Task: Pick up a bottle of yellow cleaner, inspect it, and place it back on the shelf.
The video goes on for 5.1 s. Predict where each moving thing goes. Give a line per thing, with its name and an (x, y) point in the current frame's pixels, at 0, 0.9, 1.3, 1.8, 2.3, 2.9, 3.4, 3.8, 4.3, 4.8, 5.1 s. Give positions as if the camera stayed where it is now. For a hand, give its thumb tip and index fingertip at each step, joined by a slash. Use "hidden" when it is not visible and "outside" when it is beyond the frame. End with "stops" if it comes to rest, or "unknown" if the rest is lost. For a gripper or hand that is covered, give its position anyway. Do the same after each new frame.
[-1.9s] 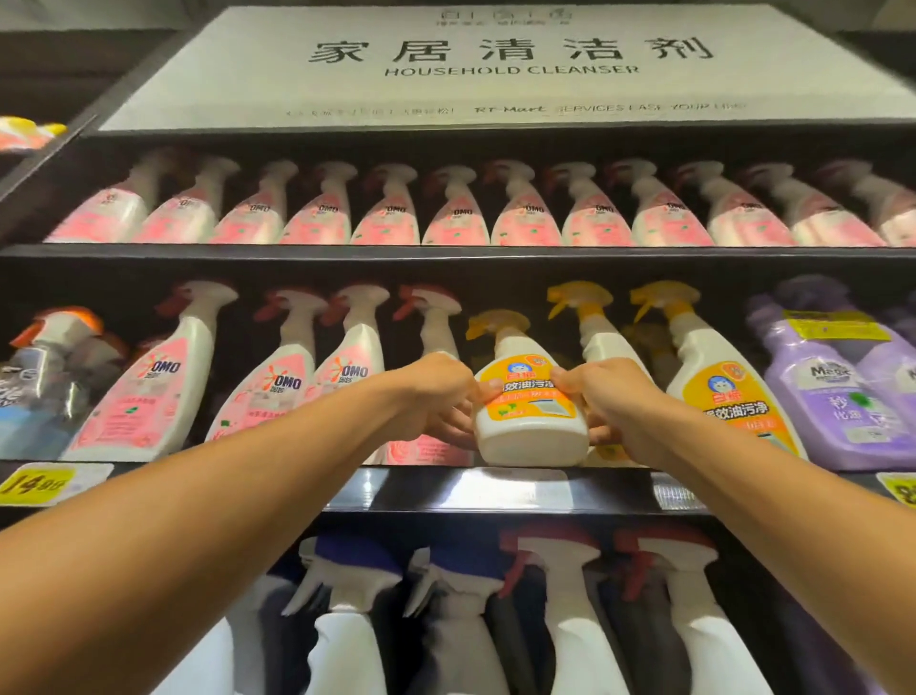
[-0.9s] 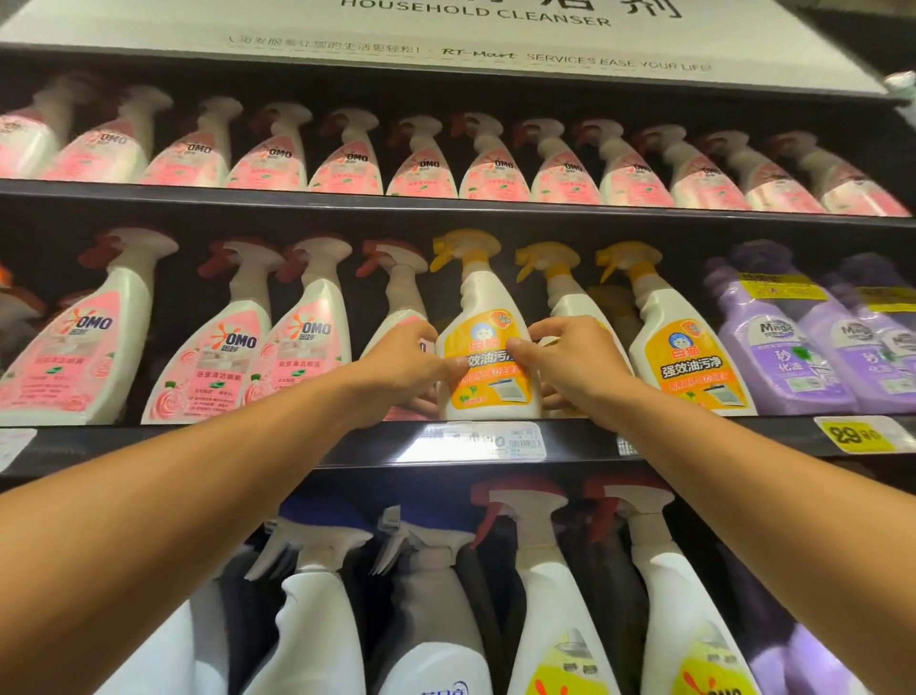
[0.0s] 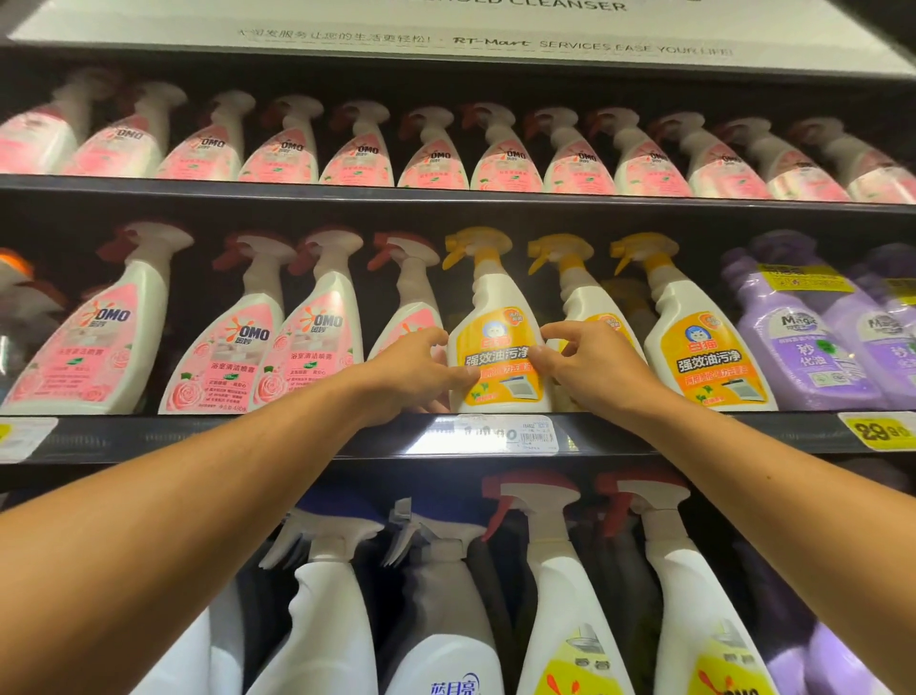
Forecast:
white spray bottle with yellow trigger and orange label: (591, 312) (591, 312) (622, 326) (686, 304) (848, 344) hidden hidden hidden hidden hidden hidden
left hand: (483, 365)/(470, 343) (500, 371)/(480, 326) (486, 336)/(459, 312) (425, 279)/(418, 288) (305, 348)/(339, 349) unknown
right hand: (526, 342)/(530, 329) (579, 337)/(610, 322) (592, 336)/(620, 323) (638, 275)/(647, 287) (712, 325)/(721, 332) unknown

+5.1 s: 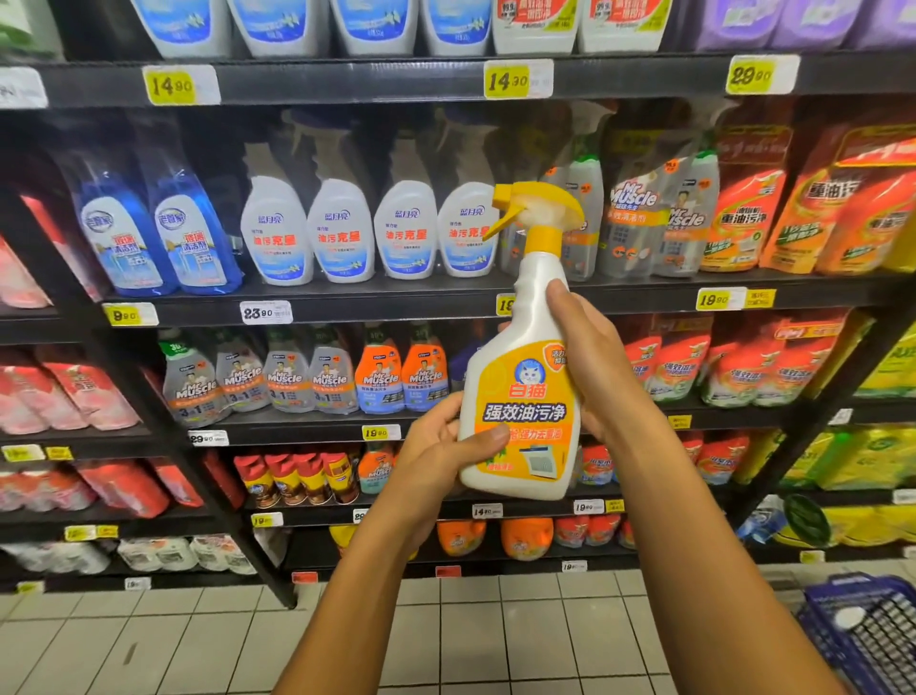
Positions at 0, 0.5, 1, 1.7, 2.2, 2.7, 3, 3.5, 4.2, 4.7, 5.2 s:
white spray bottle with yellow trigger and orange label: (527, 361) (534, 368) (537, 367) (527, 392) (498, 359) (474, 328) (468, 304) (499, 317) (504, 276) (505, 281) (512, 286)
left hand: (509, 436)/(504, 399) (538, 449)/(512, 393) (542, 476)/(516, 380) (553, 507)/(520, 394) (515, 425)/(503, 372) (462, 345)/(437, 351) (476, 360)/(471, 325) (503, 365)/(493, 326) (488, 237)/(520, 267) (489, 255)/(524, 279) (483, 308)/(529, 330)
right hand: (544, 286)/(524, 303) (565, 260)/(546, 292) (565, 251)/(521, 273) (536, 254)/(484, 286) (461, 352)/(455, 291) (446, 338)/(423, 274) (457, 287)/(452, 259) (522, 230)/(494, 228) (521, 245)/(493, 251) (534, 215)/(491, 234) (537, 182)/(519, 221)

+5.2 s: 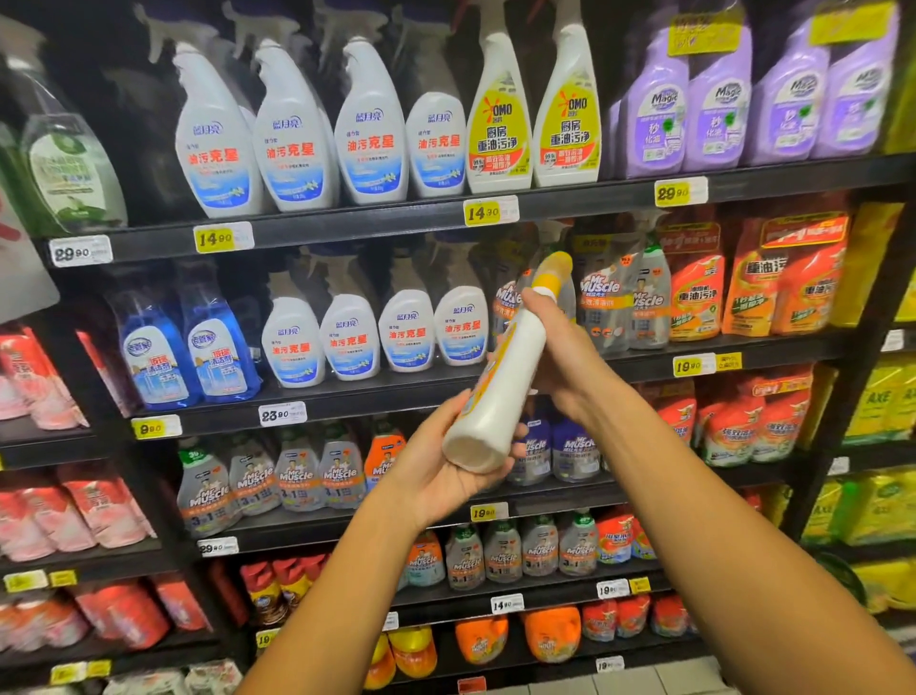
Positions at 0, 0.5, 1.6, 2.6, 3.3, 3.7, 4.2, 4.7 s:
white spray bottle with yellow trigger and orange label: (504, 375) (504, 379) (495, 372) (484, 414) (515, 458) (516, 446) (519, 439) (505, 395)
left hand: (482, 396)/(522, 411) (503, 423)/(511, 413) (486, 413)/(536, 435) (447, 446)/(507, 431) (513, 510)/(502, 471) (477, 485)/(497, 441) (505, 480)/(498, 449) (480, 364)/(483, 357)
right hand: (514, 293)/(504, 321) (475, 313)/(499, 313) (486, 287)/(467, 304) (507, 353)/(493, 338) (526, 452)/(525, 405) (529, 470)/(525, 418) (537, 411)/(538, 386) (527, 368)/(514, 368)

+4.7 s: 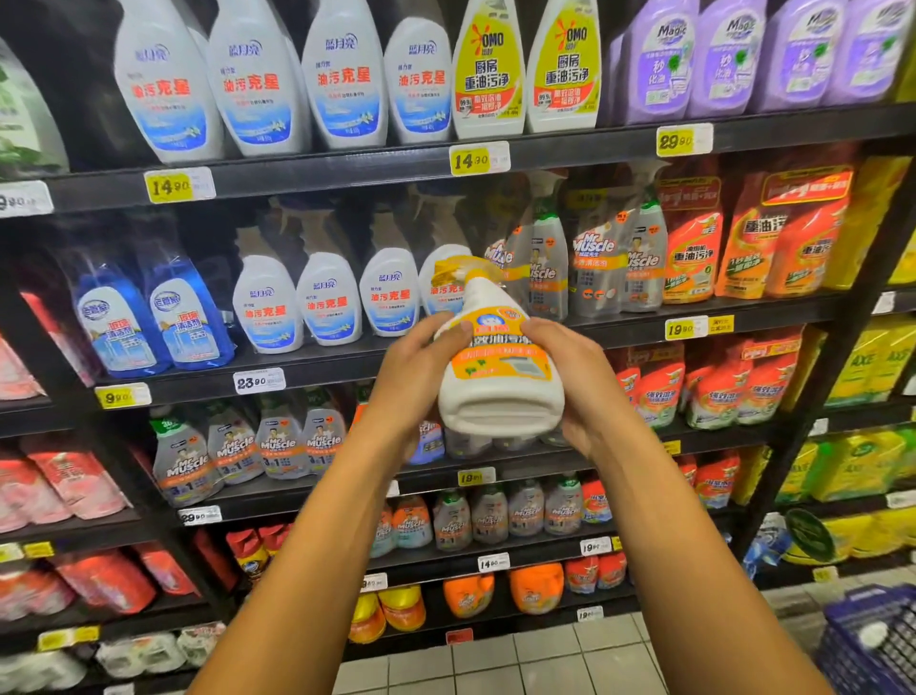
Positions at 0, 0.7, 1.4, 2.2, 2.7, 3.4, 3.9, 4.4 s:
white spray bottle with yellow trigger and orange label: (495, 358) (463, 331) (421, 348) (420, 201) outside outside outside outside
left hand: (468, 324)/(471, 317) (431, 330)/(459, 343) (388, 353)/(401, 357) (381, 227)/(396, 213) (461, 26)/outside outside outside outside
right hand: (518, 329)/(504, 329) (477, 310)/(482, 273) (436, 343)/(435, 341) (451, 202)/(449, 195) outside outside outside outside

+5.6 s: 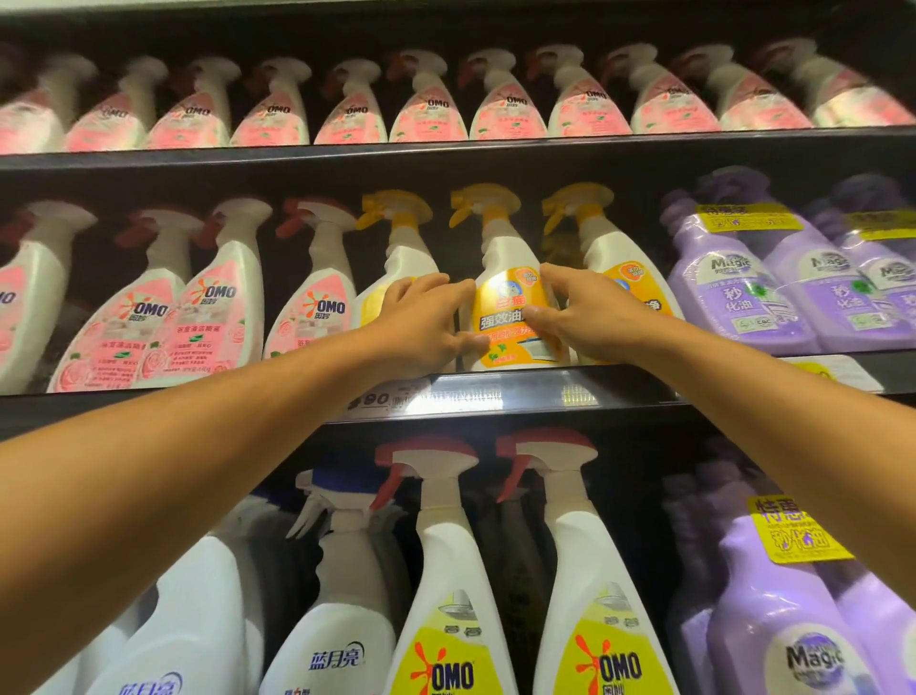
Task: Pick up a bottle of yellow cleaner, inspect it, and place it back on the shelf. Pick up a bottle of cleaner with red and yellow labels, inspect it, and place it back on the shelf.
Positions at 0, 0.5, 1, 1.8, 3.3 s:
OMO spray bottle with red trigger and yellow-red label: (449, 609) (449, 609) (449, 609) (449, 609) outside
left hand: (488, 335)/(475, 292) (486, 334)/(471, 294) (453, 352)/(445, 313) (178, 577)/(226, 528) unknown
right hand: (516, 305)/(521, 288) (522, 308)/(539, 292) (560, 333)/(560, 298) (489, 564)/(499, 511) unknown

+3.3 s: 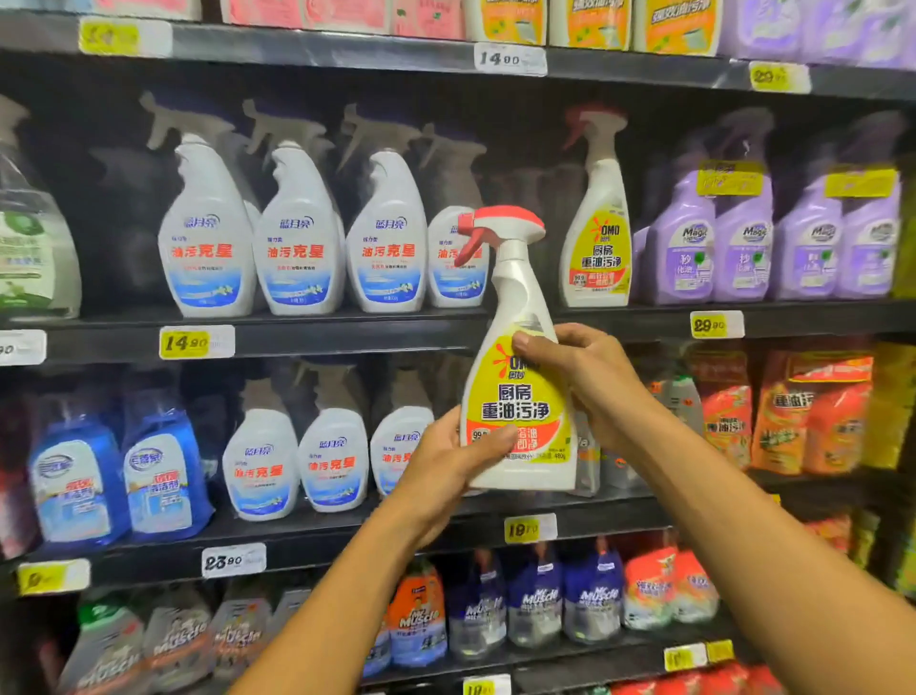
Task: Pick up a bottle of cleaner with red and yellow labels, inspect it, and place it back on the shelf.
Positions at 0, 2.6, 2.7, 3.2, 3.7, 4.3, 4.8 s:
OMO spray bottle with red trigger and yellow-red label: (517, 370) (540, 544) (544, 542) (548, 511) (547, 499) (563, 515) (543, 507)
left hand: (521, 445)/(514, 420) (546, 568)/(590, 600) (525, 559)/(564, 580) (575, 605)/(552, 568) (614, 615)/(565, 550) (633, 637)/(571, 560) (582, 639)/(545, 553)
right hand: (514, 348)/(522, 351) (582, 447)/(560, 465) (574, 451)/(549, 460) (583, 429)/(548, 438) (590, 435)/(540, 468) (599, 433)/(547, 478) (590, 450)/(530, 488)

